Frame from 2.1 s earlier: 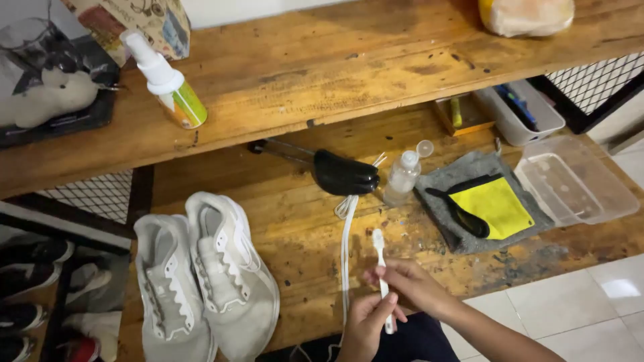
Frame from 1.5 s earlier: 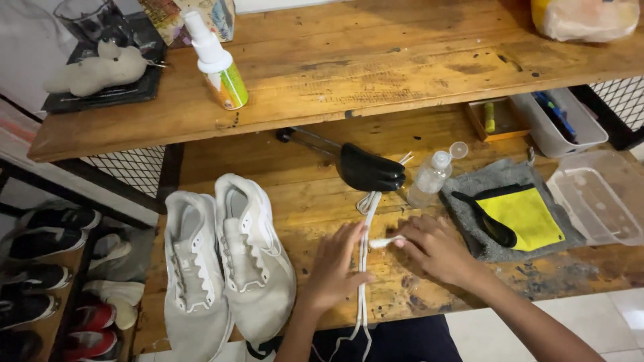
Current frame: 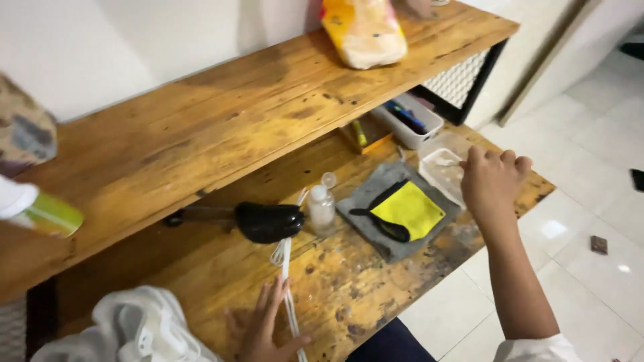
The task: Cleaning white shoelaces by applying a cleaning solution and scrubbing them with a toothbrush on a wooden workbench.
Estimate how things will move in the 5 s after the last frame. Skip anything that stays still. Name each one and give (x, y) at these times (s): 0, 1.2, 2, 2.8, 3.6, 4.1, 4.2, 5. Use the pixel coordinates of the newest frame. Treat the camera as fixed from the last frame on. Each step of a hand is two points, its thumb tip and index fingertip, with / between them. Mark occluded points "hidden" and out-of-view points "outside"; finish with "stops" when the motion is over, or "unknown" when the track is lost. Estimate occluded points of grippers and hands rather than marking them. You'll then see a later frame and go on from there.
white toothbrush: (459, 163) (292, 286) (295, 326) (293, 293) (293, 292) (298, 327) (294, 289) (297, 325)
white shoelaces: (286, 277) (290, 308) stops
left hand: (308, 340)/(278, 277) (314, 358)/(263, 274) (318, 360)/(269, 272) stops
right hand: (463, 161)/(470, 161) (293, 283)/(302, 276) (296, 305)/(303, 310) (304, 277)/(296, 286) (303, 273)/(293, 284) (296, 313)/(303, 314) (304, 272)/(300, 281) (299, 296)/(299, 310)

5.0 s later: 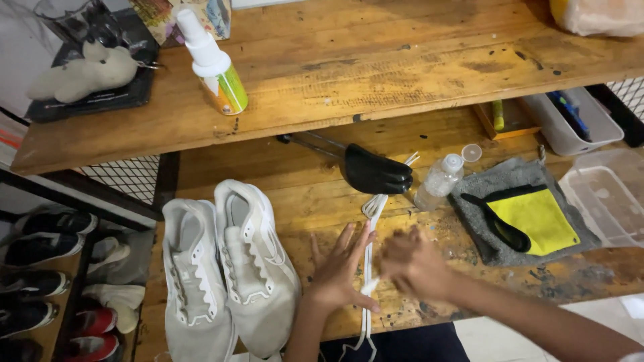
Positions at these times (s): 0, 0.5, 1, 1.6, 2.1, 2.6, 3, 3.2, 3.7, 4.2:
white toothbrush: (376, 282) (383, 275) (484, 221) (625, 221) (578, 207) (389, 261) (376, 297) (379, 262) (375, 263) (375, 296)
white shoelaces: (368, 259) (372, 263) (379, 254) (379, 256) (373, 259) (369, 273) (368, 269) (368, 272) (367, 269) (368, 266)
left hand: (383, 321)/(365, 222) (384, 322)/(366, 226) (389, 317)/(377, 237) (378, 255)/(382, 246) (374, 239)/(375, 233) (380, 328)/(377, 247) (377, 332)/(368, 239) (374, 333)/(365, 239) (375, 336)/(364, 235) (376, 335)/(369, 236)
right hand: (388, 257)/(383, 269) (403, 270)/(390, 272) (508, 243)/(509, 241) (640, 227)/outside (608, 226)/(607, 225) (396, 258)/(402, 252) (393, 273)/(389, 284) (389, 254)/(391, 252) (390, 266)/(387, 270) (393, 272)/(389, 275)

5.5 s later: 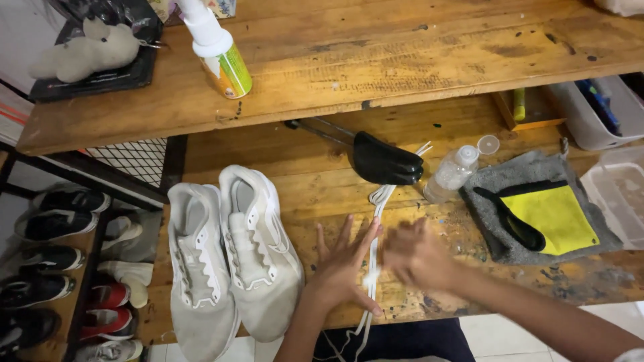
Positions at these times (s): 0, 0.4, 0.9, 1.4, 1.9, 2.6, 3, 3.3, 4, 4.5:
white toothbrush: (379, 271) (387, 237) (381, 277) (383, 255) (391, 252) outside outside outside (402, 255) (405, 242)
white shoelaces: (373, 255) (372, 254) (372, 254) (375, 254) (375, 257) (373, 248) (363, 230) (379, 238) (379, 260) (379, 258)
left hand: (378, 325)/(374, 221) (379, 323)/(374, 218) (377, 323)/(376, 219) (379, 323)/(377, 218) (375, 329)/(378, 225) (378, 284)/(378, 266) (357, 267)/(359, 256) (369, 266)/(373, 251) (371, 311)/(363, 299) (384, 298)/(370, 263)
right hand: (382, 260)/(388, 262) (401, 232)/(393, 240) (388, 255)/(387, 264) (392, 233)/(382, 234) (403, 260)/(396, 258) outside outside outside (416, 257)/(415, 254) (421, 247)/(419, 244)

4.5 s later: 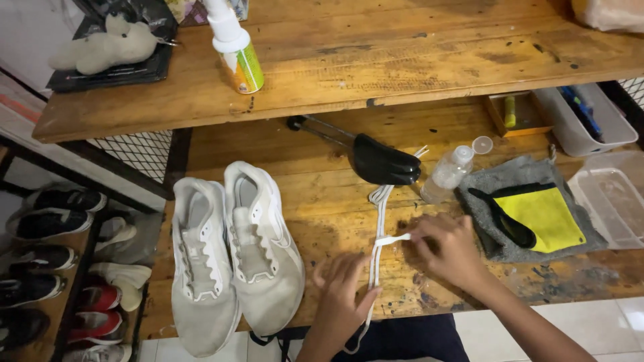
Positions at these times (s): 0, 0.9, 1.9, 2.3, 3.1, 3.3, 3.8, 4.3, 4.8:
white toothbrush: (402, 237) (378, 288) (378, 266) (382, 252) (378, 277) (377, 290) (384, 254) stops
left hand: (382, 290)/(369, 256) (377, 325)/(364, 228) (377, 331)/(371, 232) (378, 331)/(372, 232) (376, 331)/(374, 235) (376, 331)/(376, 235) (381, 326)/(375, 230) unknown
right hand: (417, 241)/(416, 239) (387, 269)/(391, 274) (391, 252)/(386, 255) (396, 251)/(383, 255) (390, 260)/(388, 261) (392, 264)/(385, 265) (389, 249)/(392, 248) (392, 254)/(392, 249) (391, 255)/(395, 251)

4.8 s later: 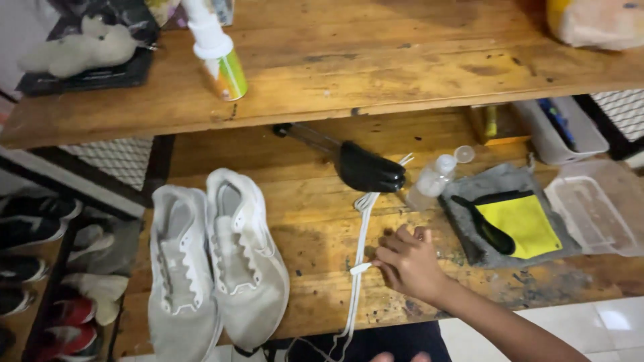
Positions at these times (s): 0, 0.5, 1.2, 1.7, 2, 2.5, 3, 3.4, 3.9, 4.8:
white toothbrush: (369, 264) (369, 267) (372, 264) (365, 258) (374, 239) (377, 274) (369, 271) (361, 295) (370, 258) (362, 253)
left hand: (335, 300)/(368, 295) (369, 318)/(358, 255) (360, 336)/(363, 255) (364, 334)/(348, 240) (364, 330)/(359, 251) (364, 324)/(362, 274) (358, 333)/(360, 264) (357, 330)/(360, 261) (353, 301)/(342, 264) (360, 297)/(358, 278)
right hand: (377, 263)/(381, 259) (376, 264)/(382, 261) (376, 261)/(376, 263) (374, 253)/(378, 248) (381, 241)/(383, 233) (383, 265)/(392, 266) (372, 270)/(375, 267) (373, 274)/(370, 277) (371, 256)/(366, 250) (369, 251)/(358, 252)

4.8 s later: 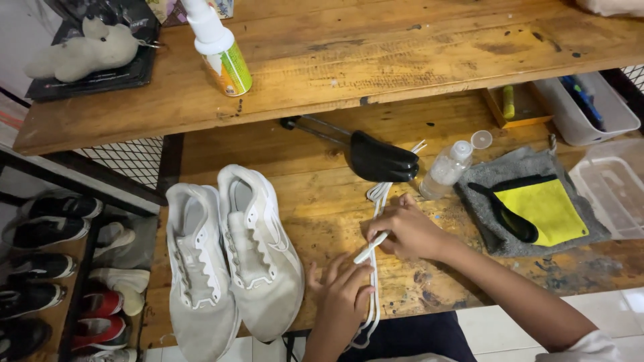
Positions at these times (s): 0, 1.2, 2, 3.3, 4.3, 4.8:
white toothbrush: (374, 244) (380, 273) (380, 265) (609, 176) (394, 261) (382, 253)
white shoelaces: (372, 253) (371, 247) (371, 247) (372, 229) (372, 250) (373, 248)
left hand: (375, 289)/(371, 270) (387, 300)/(363, 227) (386, 303)/(364, 233) (375, 288)/(370, 239) (382, 313)/(371, 234) (380, 319)/(371, 239)
right hand: (382, 242)/(370, 243) (383, 250)/(389, 254) (389, 246)/(385, 252) (618, 203)/(621, 200) (397, 262)/(406, 253) (385, 250)/(388, 253)

